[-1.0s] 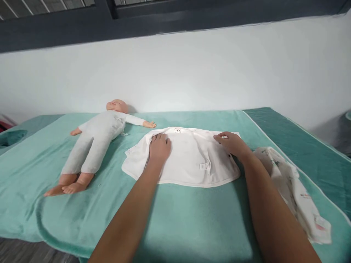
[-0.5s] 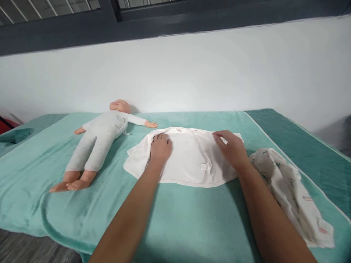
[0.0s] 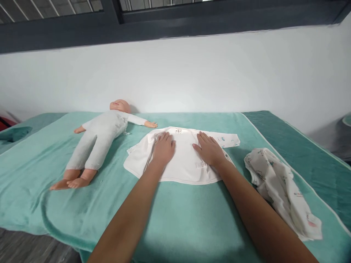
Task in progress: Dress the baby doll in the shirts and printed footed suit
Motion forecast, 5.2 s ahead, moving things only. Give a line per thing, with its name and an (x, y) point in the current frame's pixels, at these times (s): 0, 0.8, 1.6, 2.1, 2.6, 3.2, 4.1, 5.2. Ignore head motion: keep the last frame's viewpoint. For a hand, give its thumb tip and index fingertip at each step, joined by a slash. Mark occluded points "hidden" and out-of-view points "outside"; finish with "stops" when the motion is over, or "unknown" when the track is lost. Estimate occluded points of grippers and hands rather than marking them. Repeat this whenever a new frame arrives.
white printed baby shirt: (184, 156) (184, 156) (184, 156) (188, 153) (189, 155) (194, 155) (196, 154) (192, 151)
left hand: (173, 141)/(173, 136) (169, 186)/(176, 176) (148, 180)/(153, 177) (128, 148)/(128, 151) (129, 149)/(128, 150) (165, 166)/(169, 163) (148, 145)/(148, 143) (151, 157)/(153, 154)
right hand: (194, 144)/(197, 134) (194, 174)/(193, 158) (213, 184)/(202, 184) (158, 150)/(160, 142) (159, 141)/(157, 133) (158, 134)/(166, 133) (169, 134)/(171, 136) (161, 134)/(161, 134)

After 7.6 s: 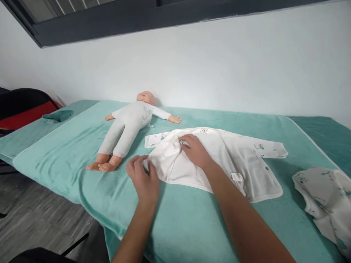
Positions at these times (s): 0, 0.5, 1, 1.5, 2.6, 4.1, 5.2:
baby doll: (132, 117) (132, 117) (132, 117) (132, 117) (128, 113) (205, 144) (219, 147)
white printed baby shirt: (211, 157) (205, 161) (203, 161) (197, 159) (197, 159) (197, 159) (186, 162)
left hand: (150, 161)/(148, 156) (185, 178)/(180, 187) (176, 169)/(179, 160) (178, 184)/(179, 186) (122, 116)/(127, 123) (186, 152)/(192, 149) (162, 132)/(159, 136)
right hand: (184, 144)/(178, 141) (184, 131)/(184, 131) (185, 127)/(182, 126) (201, 158)/(204, 146) unknown

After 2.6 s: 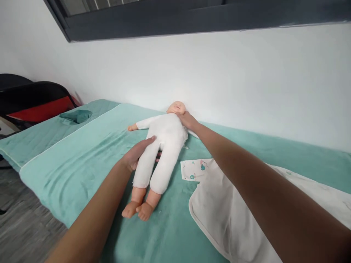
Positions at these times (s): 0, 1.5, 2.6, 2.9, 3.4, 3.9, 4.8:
baby doll: (166, 133) (342, 242) outside outside hidden hidden hidden
white printed baby shirt: (241, 208) (241, 208) (234, 211) (237, 214) (228, 200) (237, 204) (259, 221)
left hand: (157, 136)/(159, 143) (279, 230)/(268, 210) (216, 171)/(208, 174) (251, 193)/(235, 188) (242, 185)/(229, 185) (249, 163)/(245, 172) outside

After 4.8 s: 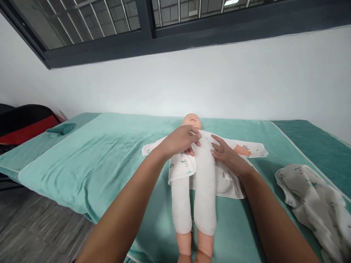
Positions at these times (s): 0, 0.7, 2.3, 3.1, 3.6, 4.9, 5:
baby doll: (197, 155) (199, 153) (188, 145) (193, 151) stops
white printed baby shirt: (185, 162) (190, 162) (226, 162) (198, 151) (198, 150) (192, 150) (192, 150)
left hand: (203, 135)/(202, 138) (208, 133)/(207, 130) (216, 140)/(216, 133) (187, 127)/(193, 126) (186, 153)/(187, 149) (172, 164)/(173, 165) (167, 161)/(169, 162)
right hand: (210, 149)/(211, 134) (243, 139)/(245, 138) (244, 132)/(232, 136) (212, 156)/(206, 151) (216, 146)/(216, 156) (200, 179)/(199, 170) (200, 174)/(200, 173)

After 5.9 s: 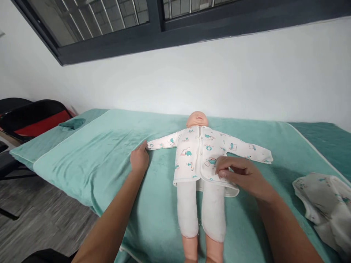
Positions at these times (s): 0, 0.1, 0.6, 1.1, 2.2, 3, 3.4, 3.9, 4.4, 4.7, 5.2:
baby doll: (199, 153) (199, 153) (199, 153) (199, 153) (204, 147) stops
white printed baby shirt: (200, 152) (200, 152) (200, 152) (200, 153) (204, 144) (204, 144) (204, 146) (205, 147) (202, 153) stops
printed footed suit: (327, 207) (327, 207) (327, 207) (327, 207) (327, 207) (327, 207) (327, 207) (327, 207) (327, 207) outside hidden
left hand: (144, 149)/(147, 141) (144, 149)/(146, 140) (147, 147)/(147, 143) (146, 146)/(148, 145) (186, 137)/(187, 133) (187, 173)/(183, 150) (177, 167)/(182, 158) (176, 166)/(176, 158) (179, 170)/(181, 162) (181, 179)/(185, 174) (200, 213)/(197, 176)
right hand: (219, 171)/(219, 177) (226, 163)/(226, 172) (230, 144)/(231, 158) (221, 158)/(229, 173) (223, 139)/(218, 136) (228, 176)/(231, 156) (232, 172)/(231, 168) (229, 174)/(233, 167) (306, 224)/(312, 204) (333, 214)/(337, 203) (256, 197)/(242, 176)

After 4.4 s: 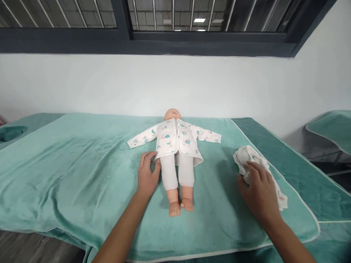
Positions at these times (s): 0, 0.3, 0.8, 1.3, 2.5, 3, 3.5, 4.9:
printed footed suit: (255, 164) (260, 164) (205, 191) (167, 175) hidden hidden (146, 231) (162, 189)
left hand: (158, 160)/(158, 153) (160, 165)/(163, 161) (176, 179)/(172, 156) (155, 133)/(156, 136) unknown
right hand: (237, 174)/(239, 162) (249, 166)/(251, 160) (206, 156)/(201, 149) (203, 136)/(202, 133) (163, 109)/(173, 112) (171, 171)/(173, 166) (173, 143)/(164, 156) (180, 136)/(163, 146)

